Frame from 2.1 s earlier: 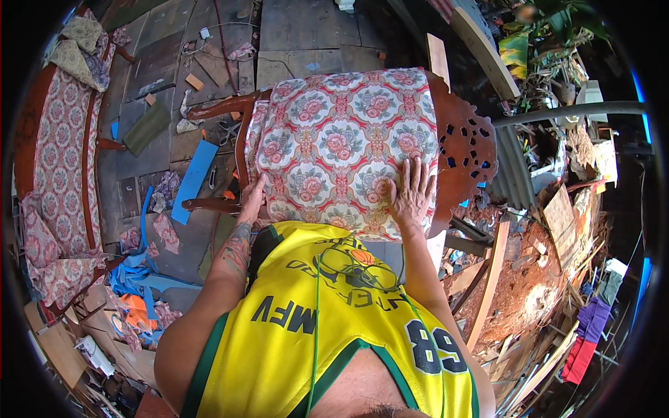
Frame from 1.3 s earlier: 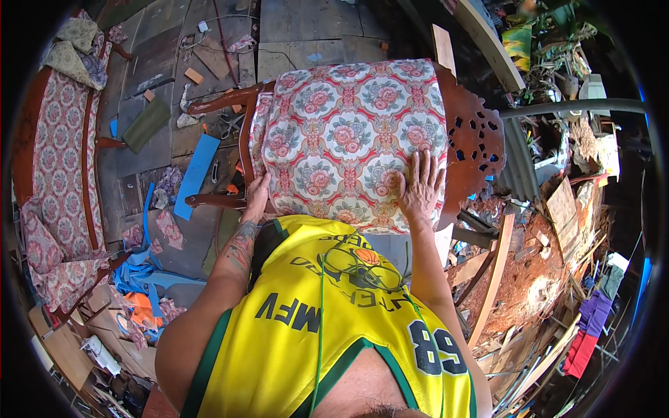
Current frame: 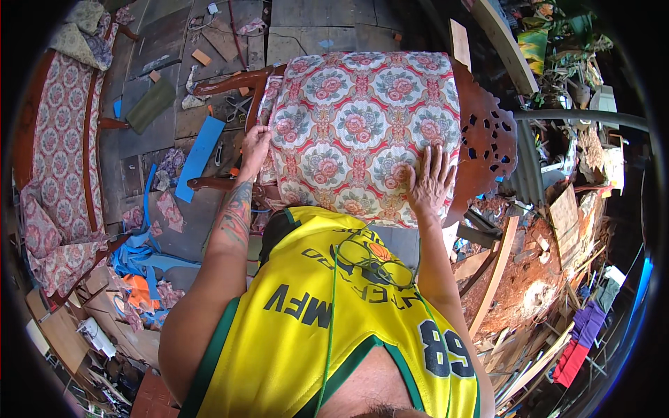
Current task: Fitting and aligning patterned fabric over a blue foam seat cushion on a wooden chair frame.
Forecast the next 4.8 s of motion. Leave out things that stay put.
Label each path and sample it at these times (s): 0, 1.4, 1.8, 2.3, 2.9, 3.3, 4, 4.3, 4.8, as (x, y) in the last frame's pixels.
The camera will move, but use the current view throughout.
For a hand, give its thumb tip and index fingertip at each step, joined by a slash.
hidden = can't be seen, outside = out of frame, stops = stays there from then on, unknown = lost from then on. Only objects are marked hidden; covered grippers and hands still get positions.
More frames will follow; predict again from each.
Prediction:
floral upholstery fabric piece: (364, 134) (369, 130) (359, 152) (350, 113) (376, 82) (383, 126) (384, 137) (384, 137) (394, 131)
left hand: (270, 131)/(269, 129) (274, 125)/(281, 125) (270, 120)/(275, 108) (224, 109)/(222, 106) outside (426, 17)/(426, 15) (420, 23)/(419, 20) (414, 16)/(416, 13) (435, 54)/(446, 52)
right hand: (413, 166)/(430, 146) (423, 129)/(427, 108) (330, 103)/(316, 99) (488, 70)/(488, 54) (422, 182)/(412, 191) (425, 190)/(418, 195) (434, 190)/(427, 195) stops

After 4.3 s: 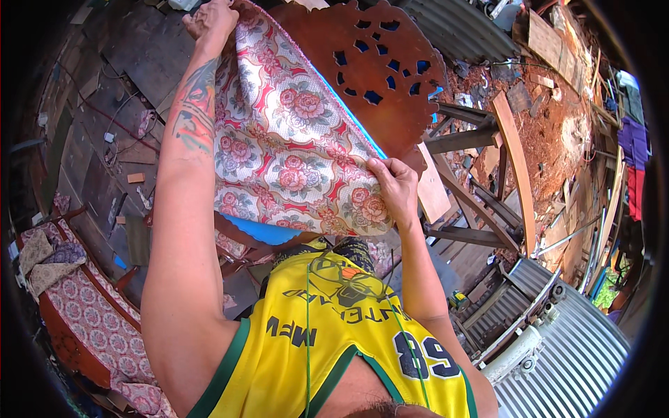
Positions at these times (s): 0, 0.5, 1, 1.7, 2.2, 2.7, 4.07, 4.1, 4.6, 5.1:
floral upholstery fabric piece: (290, 148) (284, 147) (279, 155) (282, 154) (283, 158) (281, 158) (283, 154) (284, 154) (271, 151) (274, 146)
left hand: (225, 12)/(226, 6) (254, 38)/(262, 25) (314, 107)/(325, 89) (307, 74)/(304, 62) (313, 109)/(326, 91) (317, 93)/(324, 84) (313, 83)/(325, 82) (313, 84)/(325, 82) (311, 104)/(319, 85) (242, 226)/(230, 221)
right hand: (374, 162)/(371, 168) (374, 157)/(372, 166) (376, 159)/(372, 166) (374, 157)/(372, 165) (372, 158)/(372, 166) (374, 157)/(372, 165) (376, 151)/(374, 160) (375, 151)/(374, 159) (371, 146)/(373, 156) (371, 142)/(373, 149)

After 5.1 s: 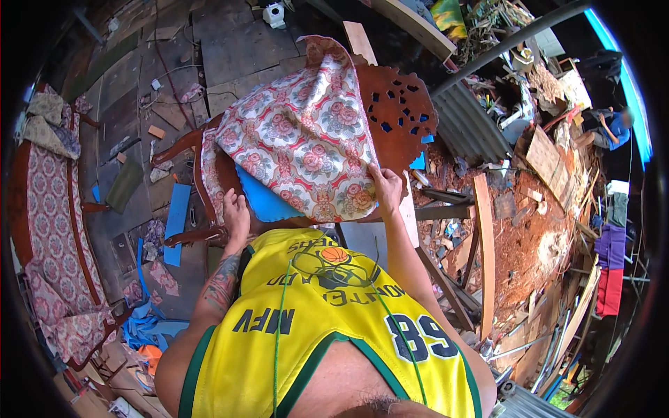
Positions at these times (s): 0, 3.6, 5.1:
floral upholstery fabric piece: (303, 141) (318, 109) (287, 223)
right hand: (373, 165)/(371, 175) (457, 153)/(447, 101) (383, 306)/(397, 315)

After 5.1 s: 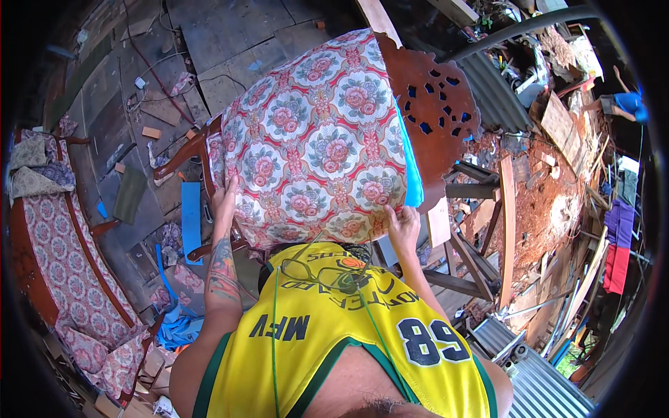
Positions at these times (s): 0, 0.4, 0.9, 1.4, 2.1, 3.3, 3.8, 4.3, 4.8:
floral upholstery fabric piece: (317, 146) (322, 141) (321, 128) (323, 120) (313, 137) (326, 141) (330, 131) stops
left hand: (232, 177)/(232, 186) (246, 189)/(249, 186) (259, 188)/(262, 189) (278, 203)/(276, 200) (275, 229)/(275, 224) (277, 300)/(278, 299) (255, 320)/(258, 318) (304, 325)/(301, 323) (251, 322)/(255, 320)
right hand: (390, 207)/(402, 217) (425, 199)/(424, 207) (416, 192)/(418, 200) (423, 193)/(425, 191) (410, 194)/(417, 195) (419, 203)/(421, 204) (426, 201)/(427, 200) (344, 230)/(341, 220) (338, 231)/(342, 232)

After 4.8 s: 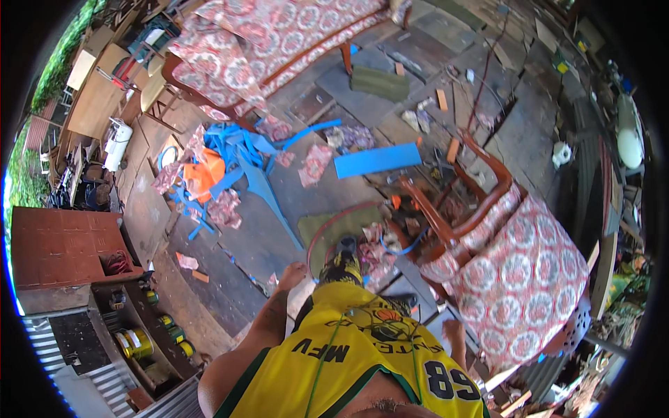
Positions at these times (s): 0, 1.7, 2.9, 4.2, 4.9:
floral upholstery fabric piece: (214, 50) outside (417, 59) (545, 262) (605, 243)
left hand: (303, 265)/(304, 268) outside (447, 25)/(447, 30) (557, 181)/(559, 196) (603, 157)/(607, 170)
right hand: (442, 323)/(442, 326) (374, 33)/(417, 26) (406, 131)/(414, 134) (534, 417)/(538, 414) (526, 350)/(532, 347)

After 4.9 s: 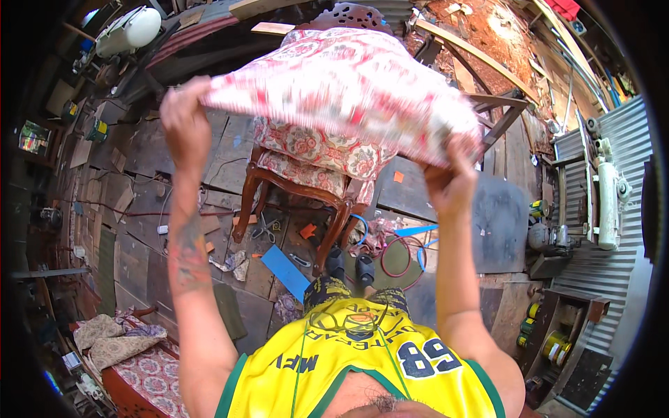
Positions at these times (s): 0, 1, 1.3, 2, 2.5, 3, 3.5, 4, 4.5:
floral upholstery fabric piece: (340, 92) (322, 118) (321, 116) (321, 119) (327, 115) (328, 116) stops
left hand: (199, 97)/(212, 87) (261, 176)/(255, 169) (263, 177)/(257, 172) (266, 177)/(260, 173) (262, 179)/(255, 175) (257, 180)/(250, 176) (286, 187)/(286, 188) (288, 184)/(289, 184) (241, 179)/(242, 177)
right hand: (458, 137)/(448, 121) (363, 202)/(362, 203) (362, 206)/(360, 208) (365, 212)/(364, 214) (360, 214)/(358, 218) (357, 213)/(355, 217) (355, 208)/(352, 211) (362, 226)/(359, 230) (432, 286)/(432, 288)

